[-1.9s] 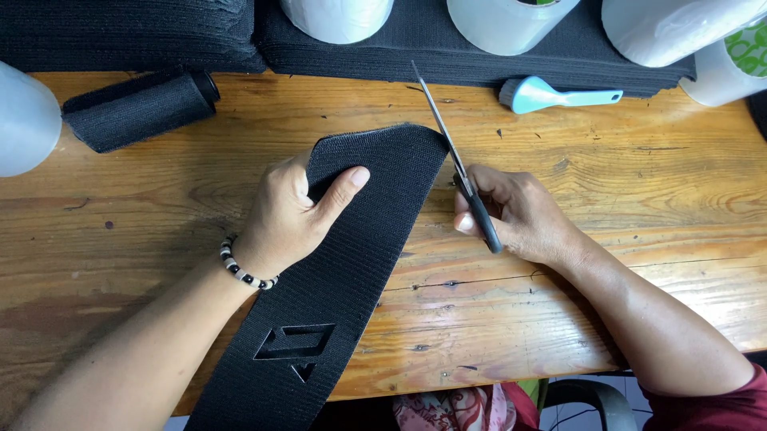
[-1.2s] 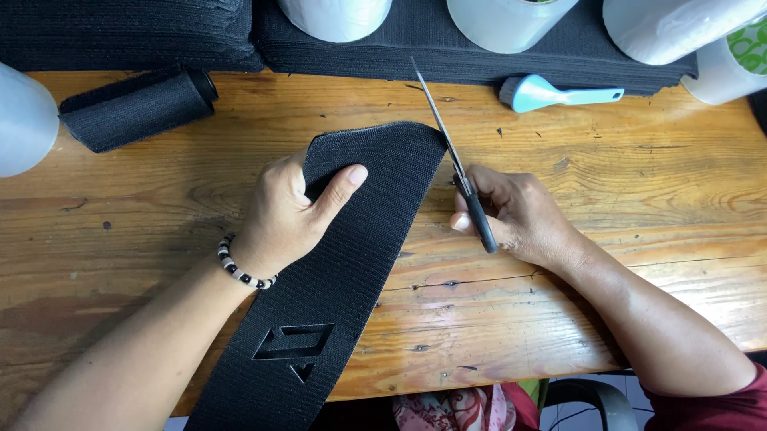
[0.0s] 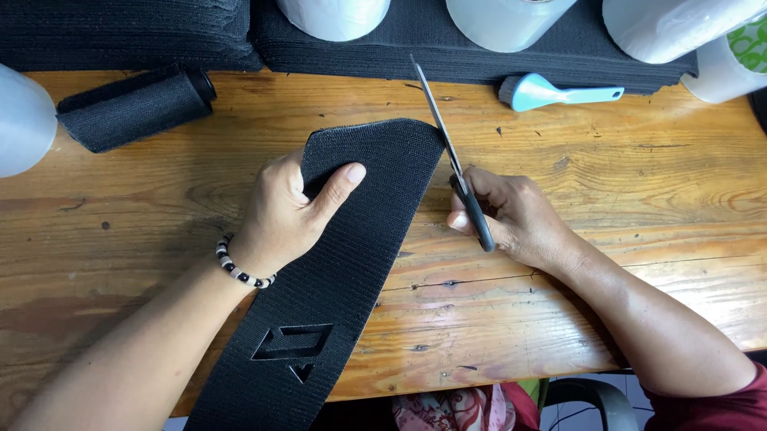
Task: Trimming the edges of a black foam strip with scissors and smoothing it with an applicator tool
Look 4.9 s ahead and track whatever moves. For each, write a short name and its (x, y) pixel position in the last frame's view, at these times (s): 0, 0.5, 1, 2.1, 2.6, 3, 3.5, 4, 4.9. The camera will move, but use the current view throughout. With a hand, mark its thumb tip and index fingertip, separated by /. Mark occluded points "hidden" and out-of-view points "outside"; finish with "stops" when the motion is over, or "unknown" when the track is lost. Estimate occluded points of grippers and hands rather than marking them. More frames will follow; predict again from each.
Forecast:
black foam strip with cut-out logo: (306, 320) (305, 321) (304, 325) (306, 336) (303, 335) (306, 335) (309, 336) (305, 346) (310, 352)
black-handled scissors: (455, 164) (476, 141) (476, 123) (473, 130) (527, 131) (519, 130) (492, 132) (483, 131) (577, 171)
left hand: (354, 163)/(350, 159) (358, 164)/(354, 161) (364, 167)/(356, 175) (385, 193)/(364, 208) (380, 202)/(370, 181) (379, 199)/(364, 200) (379, 199)/(361, 217) (394, 209)/(389, 205) (393, 221)/(354, 226)
right hand: (444, 217)/(465, 215) (455, 188)/(466, 198) (465, 165)/(492, 155) (487, 170)/(502, 145) (554, 164)/(577, 131) (540, 156)/(553, 134) (466, 183)/(475, 170) (472, 179)/(483, 159) (509, 165)/(512, 139)

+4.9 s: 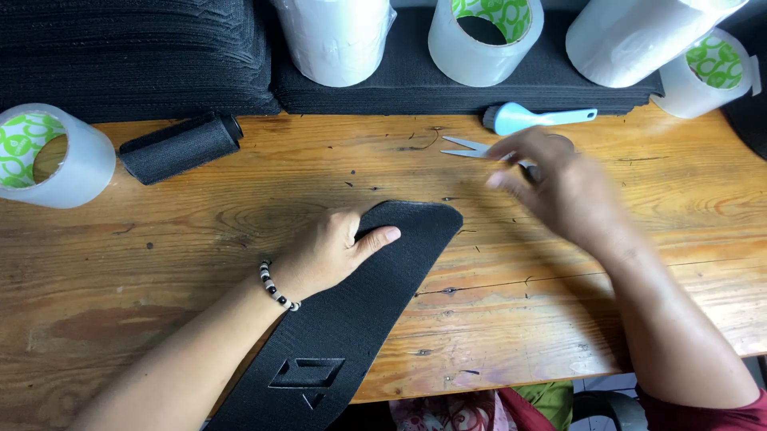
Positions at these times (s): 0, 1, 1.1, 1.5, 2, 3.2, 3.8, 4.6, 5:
black foam strip with cut-out logo: (321, 353) (385, 260) (377, 242) (379, 245) (406, 188) (430, 189) (429, 179) (433, 184) (433, 178)
left hand: (392, 234)/(359, 241) (364, 272)/(358, 212) (346, 253)/(350, 231) (304, 259)/(320, 226) (296, 223)/(301, 179) (255, 187)/(235, 184) (242, 182)/(223, 199) (232, 171)/(230, 165) (228, 160)/(224, 165)
right hand: (491, 181)/(493, 159) (549, 131)/(574, 155) (568, 137)/(565, 145) (566, 187)/(563, 196) (587, 163)/(579, 162) (618, 176)/(631, 183) (635, 165)/(627, 169) (636, 160)/(623, 170) (636, 153)/(626, 176)

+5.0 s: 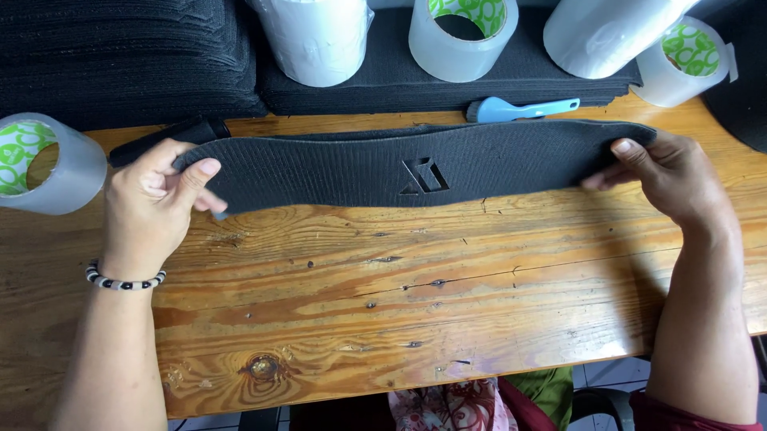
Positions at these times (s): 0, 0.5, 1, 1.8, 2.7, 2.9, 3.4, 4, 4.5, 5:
black foam strip with cut-out logo: (416, 172) (415, 175) (412, 189) (393, 205) (354, 227) (351, 230) (333, 232) (321, 248) stops
left hand: (214, 160)/(211, 166) (212, 165)/(208, 171) (225, 179)/(211, 197) (301, 243)/(307, 183) (394, 263)/(405, 194) (393, 267)/(399, 196) (416, 236)/(403, 188) (403, 189)/(397, 190) stops
right hand: (613, 142)/(606, 165) (614, 147)/(633, 182) (597, 157)/(610, 182) (564, 168)/(579, 189) (526, 177)/(535, 193) (525, 172)/(542, 192) (512, 176)/(536, 194) (514, 185)/(516, 195) (513, 180)/(512, 197) (503, 186)/(504, 195)

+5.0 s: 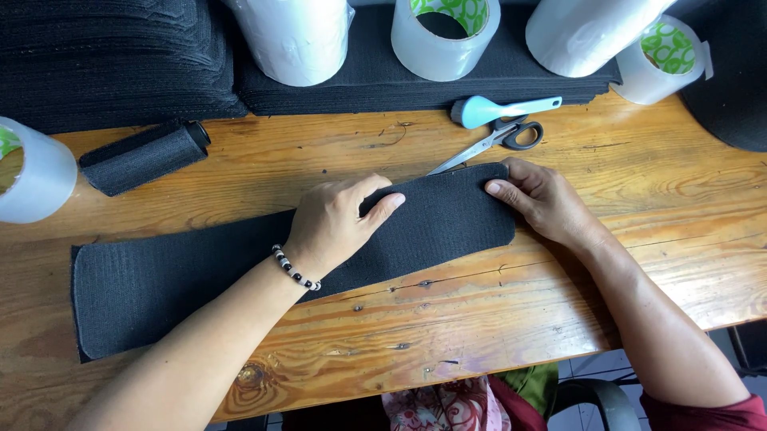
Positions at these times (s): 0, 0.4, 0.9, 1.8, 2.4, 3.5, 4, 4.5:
left hand: (396, 194)/(388, 190) (396, 194)/(387, 186) (395, 192)/(388, 188) (389, 201)/(384, 198) (391, 197)/(383, 200) (397, 191)/(387, 191) (395, 194)/(383, 193) (395, 200)/(377, 209)
right hand: (491, 185)/(492, 193) (495, 179)/(494, 188) (494, 180)/(501, 191) (486, 194)/(496, 199) (484, 191)/(494, 197) (492, 185)/(497, 190) (490, 184)/(496, 188) (508, 156)/(506, 146)

